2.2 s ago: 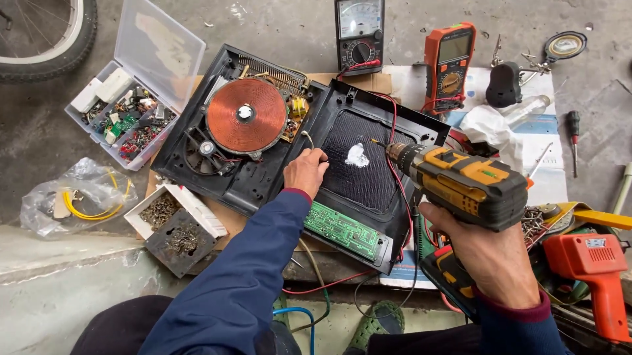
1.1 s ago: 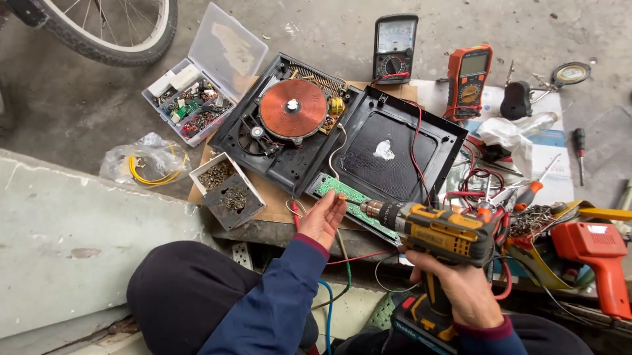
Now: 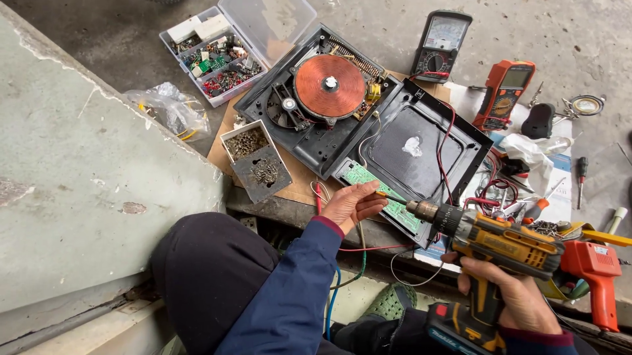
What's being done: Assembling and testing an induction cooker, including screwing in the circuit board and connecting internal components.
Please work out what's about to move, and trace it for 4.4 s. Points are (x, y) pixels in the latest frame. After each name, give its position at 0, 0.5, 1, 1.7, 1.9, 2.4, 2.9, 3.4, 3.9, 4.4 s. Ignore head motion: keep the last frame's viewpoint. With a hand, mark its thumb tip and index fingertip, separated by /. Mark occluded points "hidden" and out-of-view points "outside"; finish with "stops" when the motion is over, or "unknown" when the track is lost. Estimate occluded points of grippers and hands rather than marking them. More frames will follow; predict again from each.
yellow and black cordless drill: (494, 261) (476, 252) (439, 201) (424, 171) (419, 150) (416, 135) stops
left hand: (371, 186)/(374, 187) (373, 180)/(380, 184) (364, 178)/(365, 169) (359, 175)/(361, 167) (357, 177)/(358, 171) (341, 197)/(333, 195) (343, 197)/(337, 193) stops
right hand: (470, 263)/(465, 244) (449, 255)/(453, 244) (418, 209)/(419, 193) (408, 186)/(408, 170) (403, 172)/(402, 156) (404, 162)/(399, 154) stops

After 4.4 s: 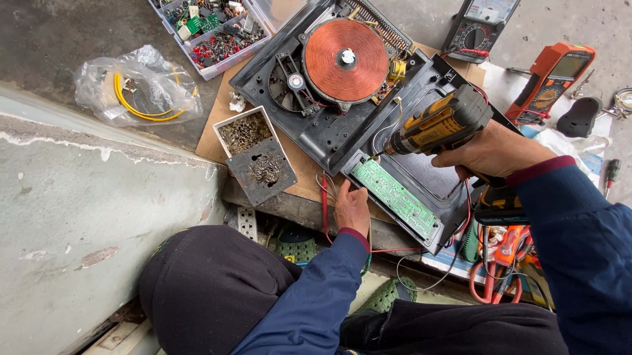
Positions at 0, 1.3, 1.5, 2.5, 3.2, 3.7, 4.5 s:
yellow and black cordless drill: (452, 133) (453, 132) (453, 131) (553, 167) (606, 234) stops
left hand: (362, 192)/(350, 179) (364, 191)/(351, 178) (364, 191)/(351, 178) (365, 195)/(356, 188) (374, 147)/(375, 147) (376, 171)/(385, 151) (388, 148)/(383, 150)
right hand: (439, 164)/(432, 150) (441, 161)/(435, 146) (441, 161)/(435, 142) (514, 178)/(516, 159) (570, 226)/(576, 206) (572, 229)/(581, 209) (567, 230)/(574, 212)

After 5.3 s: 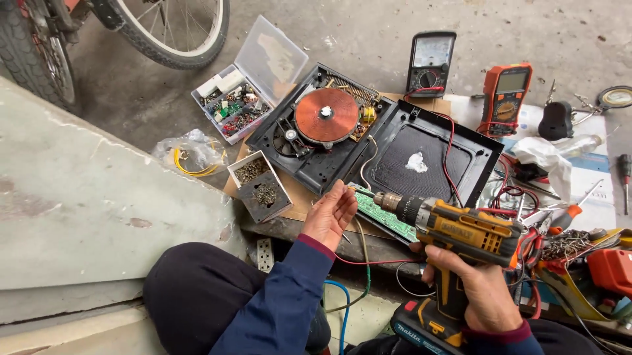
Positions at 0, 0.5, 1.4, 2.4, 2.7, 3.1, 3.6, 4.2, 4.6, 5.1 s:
yellow and black cordless drill: (458, 248) (450, 264) (450, 263) (410, 205) (409, 204) (410, 202) (399, 172) (389, 163) stops
left hand: (336, 186)/(342, 190) (339, 194)/(344, 198) (359, 200)/(366, 205) (360, 204)/(366, 198) (359, 204)/(365, 199) (359, 204)/(364, 200) (353, 211)/(356, 209) (357, 211)/(358, 205) stops
right hand: (435, 252)/(430, 233) (427, 265)/(431, 243) (422, 268)/(425, 256) (394, 220)/(396, 203) (395, 219)/(396, 203) (395, 218)/(396, 201) (388, 196)/(387, 186) (382, 194)/(385, 185) stops

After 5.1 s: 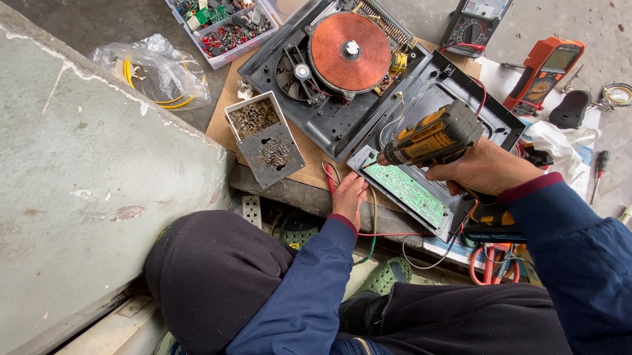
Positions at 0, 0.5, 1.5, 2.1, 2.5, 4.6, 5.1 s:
yellow and black cordless drill: (441, 143) (440, 144) (429, 142) (583, 153) (631, 343) hidden hidden
left hand: (360, 181)/(360, 172) (360, 181)/(361, 171) (361, 182)/(361, 171) (356, 178)/(356, 175) (352, 175)/(350, 171) (465, 137)/(457, 124) (273, 93)/(277, 86)
right hand: (430, 179)/(424, 161) (432, 180)/(423, 161) (433, 175)/(424, 154) (552, 197)/(554, 159) (598, 325)/(625, 317) outside (417, 262)/(413, 245)

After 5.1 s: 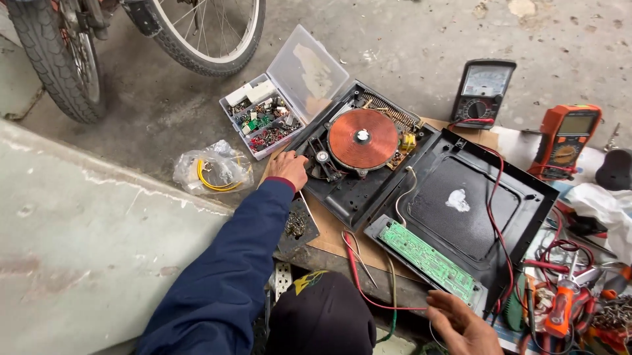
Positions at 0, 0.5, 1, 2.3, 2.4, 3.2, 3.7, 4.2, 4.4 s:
white ribbon cable: (403, 195) (403, 195) (403, 195) (403, 195) (403, 195) (403, 195) (403, 195) (394, 193) (391, 189)
left hand: (300, 167)/(305, 161) (306, 171)/(301, 163) (300, 167)/(303, 162) (296, 170)/(301, 158) (295, 171)/(301, 158) (387, 196)/(387, 198) (359, 182)/(365, 182) (375, 171)/(379, 168) (384, 171)/(386, 166)
right hand: (432, 316)/(430, 299) (407, 316)/(410, 300) (403, 321)/(410, 304) (396, 325)/(404, 307) (396, 325)/(403, 307) (496, 294)/(508, 284) (465, 210)/(462, 202) (402, 179)/(408, 175) (399, 175)/(401, 172)

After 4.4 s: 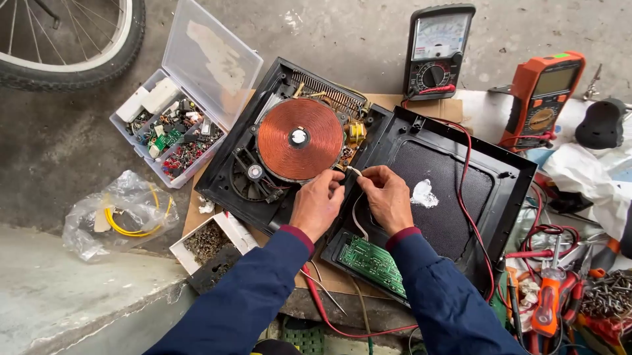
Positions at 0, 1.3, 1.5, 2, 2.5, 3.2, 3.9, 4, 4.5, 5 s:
white ribbon cable: (354, 202) (356, 200) (355, 200) (358, 199) (359, 200) (351, 180) (344, 184) (343, 197) (345, 201) (343, 197)
left hand: (340, 189)/(342, 179) (343, 253)/(349, 262) (341, 248)/(349, 258) (349, 265)/(349, 260) (351, 266)/(352, 259) (325, 196)/(326, 190) (336, 167)/(338, 169) (337, 168)/(338, 170) (341, 169)/(344, 168) (339, 167)/(348, 163)
right hand: (361, 183)/(363, 177) (356, 170)/(355, 165) (350, 170)/(351, 167) (346, 169)/(348, 169) (346, 168)/(348, 166) (351, 183)/(357, 166) (350, 197)/(361, 185) (361, 222)/(371, 207) outside/(356, 344) outside/(353, 338)

